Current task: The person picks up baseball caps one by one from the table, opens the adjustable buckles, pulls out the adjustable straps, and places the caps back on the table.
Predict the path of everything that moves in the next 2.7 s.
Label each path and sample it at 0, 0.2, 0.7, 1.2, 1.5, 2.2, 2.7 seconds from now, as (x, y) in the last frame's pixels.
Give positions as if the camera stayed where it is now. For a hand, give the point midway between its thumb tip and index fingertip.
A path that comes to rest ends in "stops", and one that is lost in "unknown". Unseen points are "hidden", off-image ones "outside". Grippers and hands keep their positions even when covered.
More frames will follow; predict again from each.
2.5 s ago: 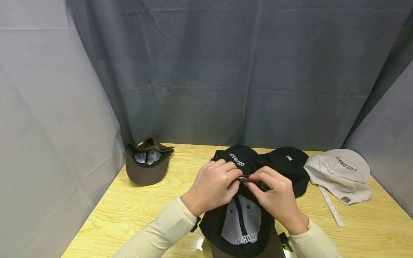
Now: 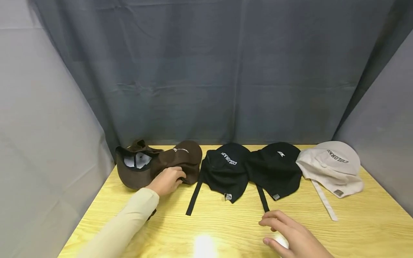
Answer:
brown baseball cap with white lettering: (137, 166) (137, 166) (137, 166) (137, 166) (138, 165) (135, 164) (130, 140)

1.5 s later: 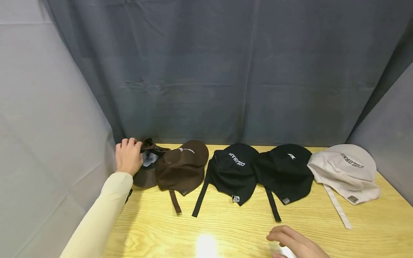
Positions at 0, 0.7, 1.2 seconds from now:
brown baseball cap with white lettering: (145, 164) (142, 163) (138, 139)
left hand: (149, 149) (135, 133) (129, 113)

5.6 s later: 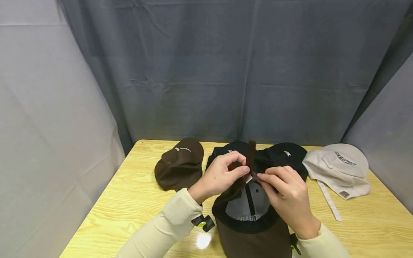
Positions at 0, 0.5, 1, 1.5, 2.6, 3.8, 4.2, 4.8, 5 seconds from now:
brown baseball cap with white lettering: (250, 214) (251, 204) (247, 215) (251, 213) (250, 201) (249, 201) (249, 204) (244, 208) (244, 212)
right hand: (264, 175) (269, 174) (258, 173) (262, 171) (267, 165) (269, 166) (267, 167) (265, 168) (264, 171)

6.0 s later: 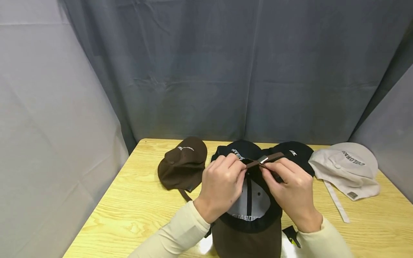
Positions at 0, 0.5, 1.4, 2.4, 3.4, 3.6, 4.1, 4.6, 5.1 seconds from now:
brown baseball cap with white lettering: (247, 211) (249, 213) (248, 217) (249, 219) (249, 221) (252, 220) (246, 223) (245, 224) (240, 225)
left hand: (249, 165) (258, 164) (254, 168) (254, 170) (257, 170) (250, 164) (255, 169) (255, 173) (249, 177)
right hand: (266, 165) (268, 168) (266, 170) (268, 168) (269, 169) (268, 170) (261, 175) (259, 176) (255, 178)

